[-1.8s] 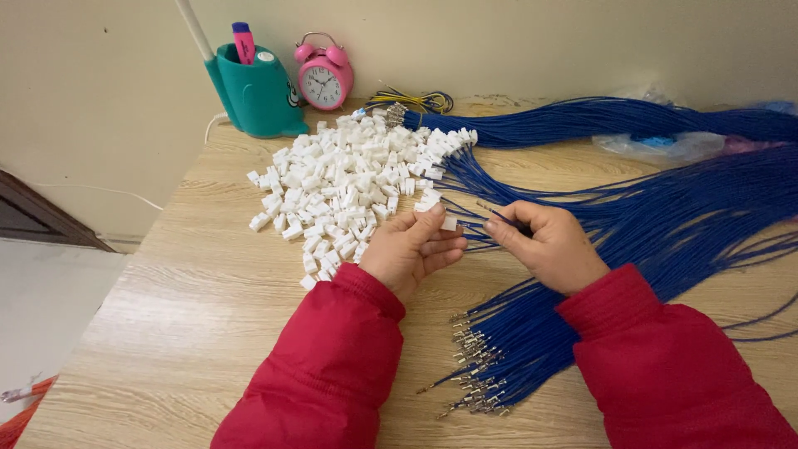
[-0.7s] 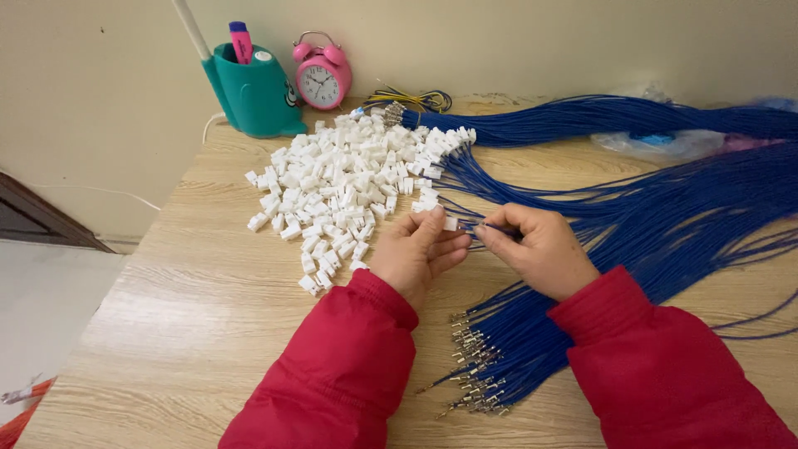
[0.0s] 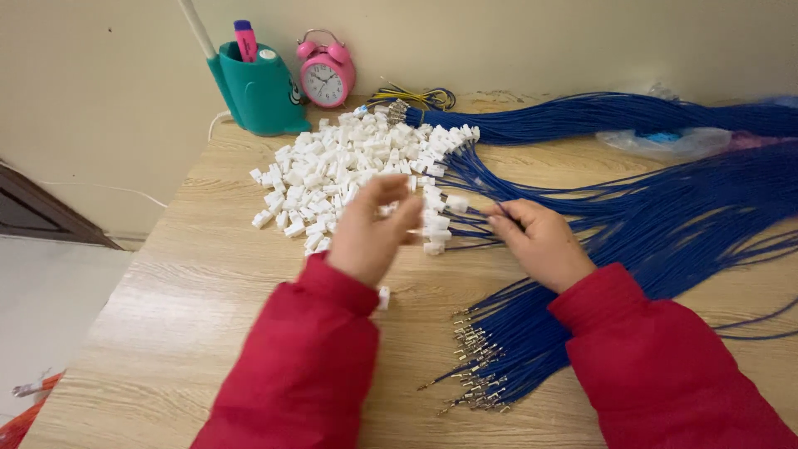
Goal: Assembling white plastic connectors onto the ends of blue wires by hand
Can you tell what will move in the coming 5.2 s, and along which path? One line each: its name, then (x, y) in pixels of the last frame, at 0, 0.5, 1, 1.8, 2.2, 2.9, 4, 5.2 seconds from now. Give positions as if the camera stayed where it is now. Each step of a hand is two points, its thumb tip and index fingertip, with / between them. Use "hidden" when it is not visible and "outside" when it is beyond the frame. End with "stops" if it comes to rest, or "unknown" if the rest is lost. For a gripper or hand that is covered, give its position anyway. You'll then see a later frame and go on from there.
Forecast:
white plastic connector: (383, 297) (383, 289) (427, 225) (432, 209) (435, 214) (443, 219) hidden hidden
blue wire: (501, 208) (504, 189) (476, 217) (471, 220) (472, 221) (470, 225) hidden hidden
blue wire: hidden hidden hidden hidden hidden hidden (509, 218) (486, 217)
left hand: (420, 197)/(406, 180) (394, 305)/(385, 276) (433, 238)/(428, 215) (422, 201)/(428, 200) (427, 200)/(429, 211) (437, 204)/(435, 214) (405, 232)/(400, 211) (432, 222)/(433, 205)
right hand: (492, 217)/(488, 216) (501, 201)/(494, 198) (480, 221)/(480, 219) (483, 226)/(477, 227) (485, 227)/(480, 224) (478, 233)/(477, 229) (499, 219)/(493, 194) (492, 214)/(481, 220)

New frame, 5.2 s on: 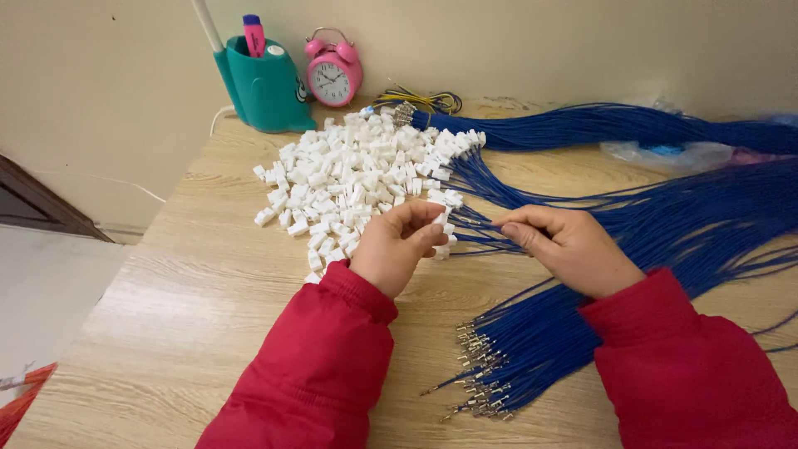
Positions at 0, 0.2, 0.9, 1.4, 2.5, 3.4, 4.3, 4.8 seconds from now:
white plastic connector: (444, 220) (446, 223) (454, 233) (454, 234) (458, 242) (464, 232) stops
blue wire: (496, 226) (495, 223) (492, 229) (491, 233) (479, 246) (484, 232) stops
left hand: (440, 228)/(442, 211) (442, 227)/(447, 212) (443, 224)/(460, 217) (441, 220)/(462, 223) (451, 226)/(456, 230) (460, 232)/(462, 221) stops
right hand: (503, 223)/(491, 228) (506, 224)/(498, 227) (500, 230)/(494, 234) (503, 233)/(500, 241) (488, 250)/(490, 257) (496, 235)/(494, 235) (494, 238)/(492, 239) (488, 239)/(483, 241)

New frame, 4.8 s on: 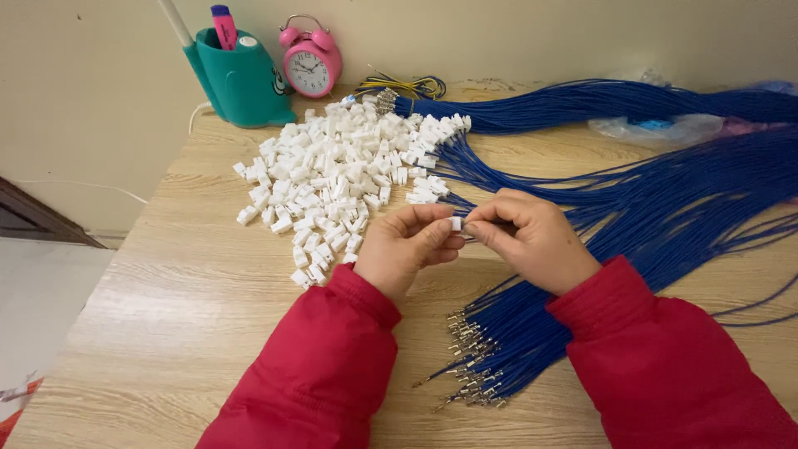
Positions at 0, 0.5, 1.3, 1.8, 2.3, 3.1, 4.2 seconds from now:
white plastic connector: (454, 223) (447, 170) hidden hidden hidden hidden hidden
white plastic connector: hidden hidden hidden (434, 217) (435, 215) (437, 223) (452, 229)
blue wire: (466, 223) (478, 190) hidden hidden hidden hidden hidden
blue wire: hidden hidden (489, 281) (494, 210) (481, 210) (474, 226) (465, 232)
left hand: (448, 224)/(449, 212) (359, 270)/(359, 241) (405, 252)/(395, 243) (447, 219)/(454, 206) (445, 221)/(444, 199) (430, 206)/(433, 205) (447, 216)/(439, 226)
right hand: (472, 226)/(467, 228) (488, 224)/(494, 198) (488, 276)/(499, 274) (504, 210)/(496, 213) (493, 212)/(488, 211) (486, 226)/(483, 228) (473, 232)/(475, 239)

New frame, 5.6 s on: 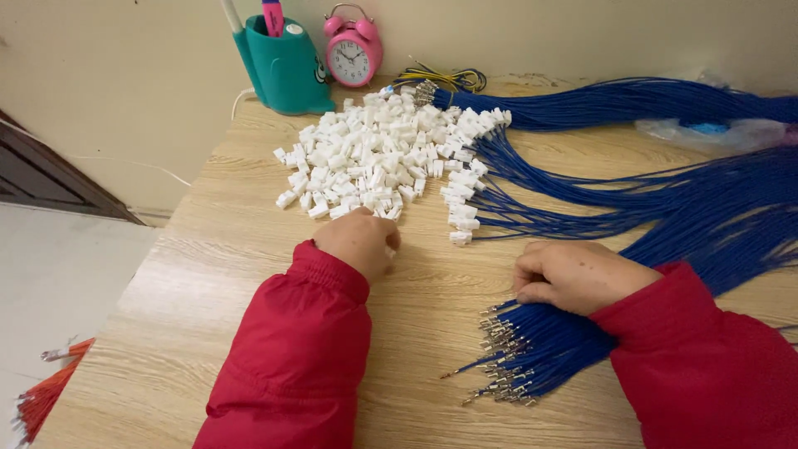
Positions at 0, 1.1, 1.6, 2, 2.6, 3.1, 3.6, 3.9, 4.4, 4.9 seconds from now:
white plastic connector: (390, 251) (481, 203) (483, 208) (493, 215) (511, 167) hidden hidden hidden hidden hidden
white plastic connector: hidden hidden hidden hidden hidden hidden (389, 246) (414, 229) (469, 218) (482, 222)
blue wire: (514, 297) (522, 214) (523, 214) (516, 218) (534, 181) hidden hidden hidden hidden hidden
blue wire: hidden hidden hidden hidden hidden hidden hidden hidden (516, 279) (513, 223)
left hand: (385, 265)/(394, 250) (474, 190)/(478, 201) (477, 192)/(476, 210) (486, 199)/(479, 213) (480, 198)/(455, 178) (349, 278)/(321, 242) (393, 259)/(388, 235) (413, 253)/(410, 226) (479, 229)/(475, 207) (478, 218)/(487, 209)
right hand: (521, 298)/(528, 297) (537, 220)/(532, 221) (538, 220)/(532, 222) (526, 223)/(528, 229) (550, 199)/(534, 186) (532, 272)/(526, 254) (530, 323)/(539, 307) (526, 294)/(513, 288) (521, 290)/(528, 282) (520, 229)/(518, 226)

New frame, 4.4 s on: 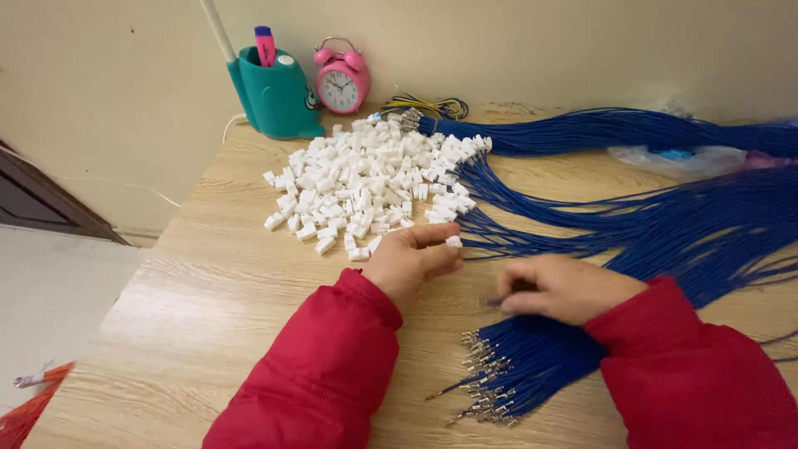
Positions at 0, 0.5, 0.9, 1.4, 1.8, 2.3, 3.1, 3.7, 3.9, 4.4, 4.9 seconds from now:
white plastic connector: (453, 242) (465, 246) (468, 244) (463, 244) (458, 244) (464, 250) (459, 240) (466, 242) (473, 247) (477, 222) hidden
blue wire: (499, 301) (494, 247) (492, 249) (491, 248) (499, 240) (497, 250) (494, 243) (493, 245) (491, 249) (503, 227) hidden
blue wire: hidden hidden hidden hidden (522, 228) (522, 237) (519, 232) (519, 234) (520, 243) (516, 216) (546, 187)
left hand: (462, 253)/(459, 232) (461, 242)/(470, 234) (465, 246)/(470, 245) (458, 243)/(465, 243) (456, 249)/(462, 232) (467, 257)/(476, 235) (452, 238)/(455, 228) (452, 237)/(452, 238) (462, 243)/(458, 242) (440, 226)/(433, 208) (395, 276)/(407, 261)
right hand: (504, 312)/(510, 304) (501, 252)/(499, 250) (498, 252)/(497, 257) (502, 250)/(500, 247) (514, 242)/(508, 244) (508, 245)/(507, 252) (508, 246)/(508, 243) (507, 249)/(508, 241) (503, 255)/(503, 250) (508, 228)/(507, 227) (542, 205)/(533, 198)

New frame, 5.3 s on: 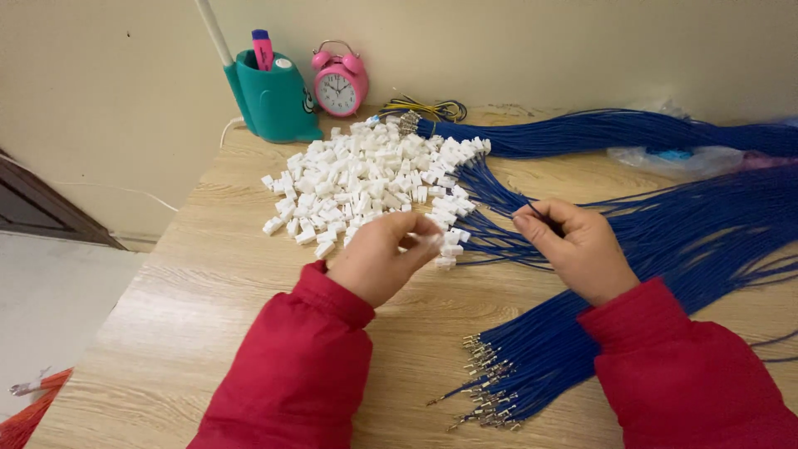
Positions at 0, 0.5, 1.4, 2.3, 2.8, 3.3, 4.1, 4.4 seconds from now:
white plastic connector: (433, 241) (458, 231) (459, 235) (465, 244) (465, 242) (466, 245) (489, 176) hidden
blue wire: (512, 216) (499, 231) (498, 239) (486, 246) (486, 244) (487, 248) (517, 195) hidden
blue wire: (534, 210) (522, 224) (523, 230) (515, 240) (512, 240) (512, 235) (544, 187) (531, 195)
left hand: (441, 247)/(439, 232) (455, 232)/(459, 219) (450, 234)/(458, 225) (463, 243)/(463, 234) (462, 243)/(462, 233) (466, 248)/(467, 235) (393, 210)/(395, 193) (416, 245)/(417, 221)
right hand: (519, 218)/(517, 219) (509, 233)/(506, 236) (511, 243)/(511, 247) (498, 254)/(497, 253) (494, 253)/(497, 256) (499, 250)/(500, 251) (534, 207)/(531, 212) (527, 207)/(516, 197)

